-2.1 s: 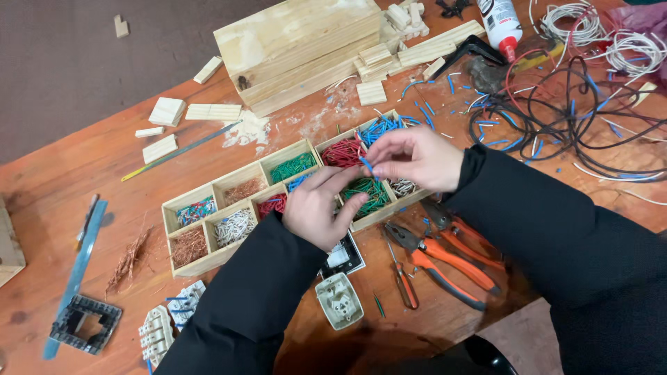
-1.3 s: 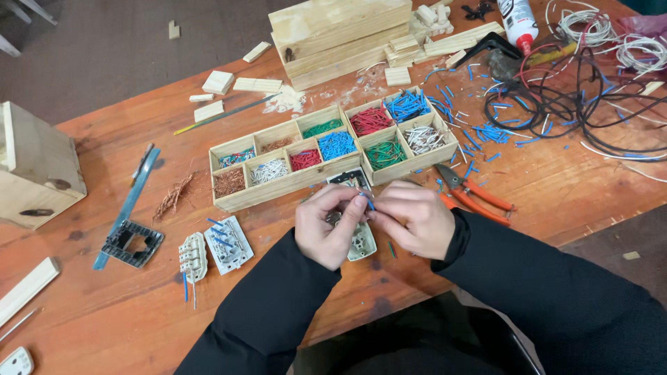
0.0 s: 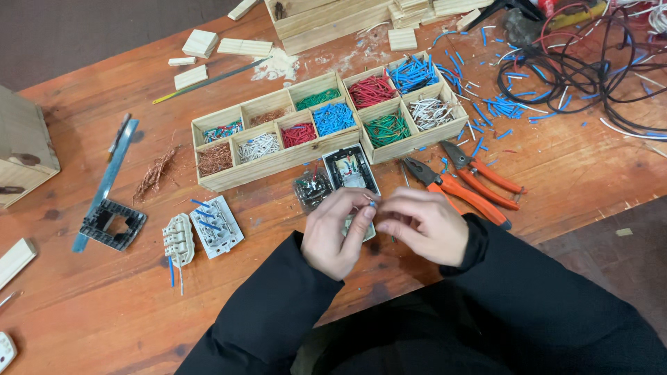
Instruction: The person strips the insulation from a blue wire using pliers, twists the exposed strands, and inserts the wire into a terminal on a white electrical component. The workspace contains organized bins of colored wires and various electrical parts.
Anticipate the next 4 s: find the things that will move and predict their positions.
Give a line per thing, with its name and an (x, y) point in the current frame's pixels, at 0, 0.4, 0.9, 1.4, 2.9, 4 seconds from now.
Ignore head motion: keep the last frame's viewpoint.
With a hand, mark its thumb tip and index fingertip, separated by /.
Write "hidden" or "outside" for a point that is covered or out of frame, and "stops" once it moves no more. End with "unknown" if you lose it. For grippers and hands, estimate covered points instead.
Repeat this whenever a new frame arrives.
short blue wire: (372, 204) (383, 217) (370, 224) (371, 223) (360, 220) (367, 220)
left hand: (369, 204)/(375, 208) (379, 216)/(387, 222) (377, 219)/(385, 224) (375, 220)/(377, 221) (370, 212)/(368, 224) (373, 220)/(373, 220)
right hand: (380, 215)/(383, 221) (395, 213)/(379, 197) (386, 216)/(381, 219) (384, 214)/(382, 217) (382, 208)/(381, 213) (384, 214)/(383, 220)

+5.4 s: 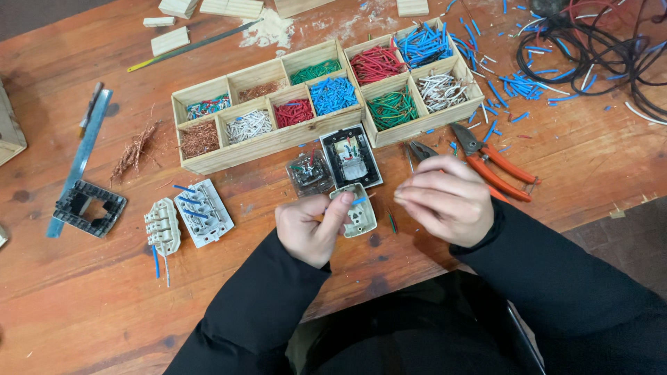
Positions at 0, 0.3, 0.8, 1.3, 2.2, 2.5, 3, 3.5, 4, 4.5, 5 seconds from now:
short blue wire: (354, 203) (353, 196) (355, 196) (367, 199) (369, 206) (364, 207) (363, 205) (364, 206) (351, 196) (357, 196) (362, 202)
left hand: (348, 193)/(347, 227) (356, 195)/(353, 194) (360, 197)/(357, 189) (371, 199)/(369, 193) (378, 210)/(371, 204) (374, 205)/(366, 206) (371, 201)/(370, 199) (379, 214)/(370, 201) (363, 201)/(359, 194) (364, 200)/(363, 188) (371, 203)/(368, 197)
right hand: (399, 197)/(398, 200) (408, 181)/(409, 182) (410, 173)/(402, 176) (392, 202)/(388, 189) (390, 201)/(390, 204) (387, 202)/(390, 208) (385, 198)/(389, 205) (386, 200)/(389, 207) (393, 196)/(393, 198) (395, 192)/(395, 184) (385, 200)/(380, 202)

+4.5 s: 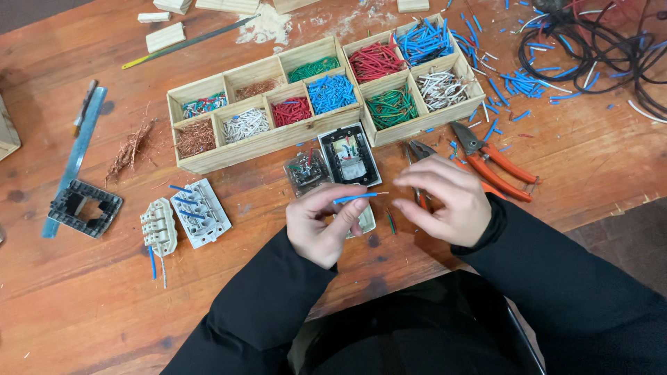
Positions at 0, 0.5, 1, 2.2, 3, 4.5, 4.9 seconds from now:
short blue wire: (356, 197) (361, 204) (361, 205) (364, 196) (349, 185) (411, 192) (409, 210)
orange and grey combination pliers: (428, 154) (428, 154) (428, 154) (448, 177) (460, 166) (443, 211) (431, 208)
left hand: (363, 201)/(362, 189) (370, 205)/(367, 198) (374, 207)/(369, 200) (373, 199)/(368, 191) (346, 182)/(355, 181) (411, 199)/(404, 194) (403, 213)/(400, 211)
right hand: (395, 193)/(395, 185) (384, 202)/(379, 204) (385, 201)/(383, 205) (441, 196)/(454, 159) (459, 169)/(455, 154) (424, 224)/(425, 178) (433, 202)/(417, 181)

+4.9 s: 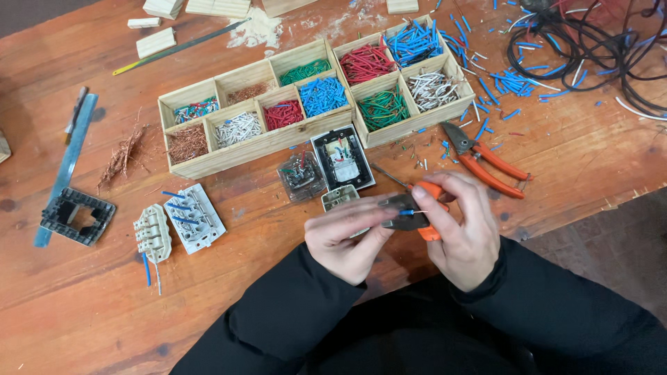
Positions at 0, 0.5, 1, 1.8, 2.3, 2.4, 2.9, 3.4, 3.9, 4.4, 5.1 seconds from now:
short blue wire: (403, 213) (405, 229) hidden hidden hidden hidden hidden hidden hidden (401, 243) (408, 234)
orange and grey combination pliers: (425, 210) (427, 216) (430, 212) (446, 207) (447, 202) (441, 202) (448, 218) (435, 203) (434, 209) (434, 215) (439, 218)
left hand: (397, 216)/(394, 214) (402, 229)/(400, 225) (398, 226)/(402, 227) (413, 226)/(413, 228) (419, 231)/(416, 224) (411, 218)/(410, 217) (426, 251)/(432, 251) (399, 227)/(410, 220) (402, 233)/(411, 223) (412, 245)/(418, 246) (414, 247)/(421, 250)
right hand: (428, 204)/(411, 184) (422, 204)/(415, 200) (408, 193)/(421, 170) (435, 174)/(436, 179) (429, 186)/(437, 178) (427, 190)/(432, 179) (434, 183)/(429, 184) (423, 178)/(419, 160) (431, 209)/(425, 165) (411, 195)/(417, 181) (414, 200)/(417, 184)

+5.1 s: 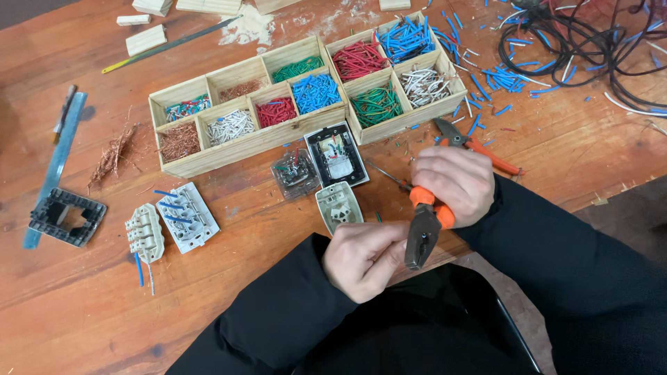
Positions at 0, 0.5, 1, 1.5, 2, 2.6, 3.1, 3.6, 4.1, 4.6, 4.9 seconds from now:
short blue wire: (400, 229) (405, 222) (409, 197) (386, 191) (409, 197) (424, 192) (404, 196) (398, 192) stops
orange and grey combination pliers: (429, 211) (433, 191) (449, 194) (462, 184) (445, 170) stops
orange-handled wire cutters: (470, 147) (470, 147) (470, 147) (470, 147) (470, 147) (490, 146) (480, 200) (451, 201) (450, 200) stops
left hand: (407, 241)/(414, 245) (408, 229)/(412, 227) (401, 202)/(414, 201) (392, 193)/(391, 189) (415, 201)/(410, 196) (426, 196)/(425, 191) (414, 195)/(411, 189) (407, 190)/(400, 189) stops
right hand: (406, 195)/(409, 179) (418, 175)/(412, 158) (449, 191)/(437, 165) (457, 207)/(447, 163) (436, 185)/(450, 156) (488, 180)/(491, 144) (464, 229)/(456, 183) (444, 231)/(426, 196) stops

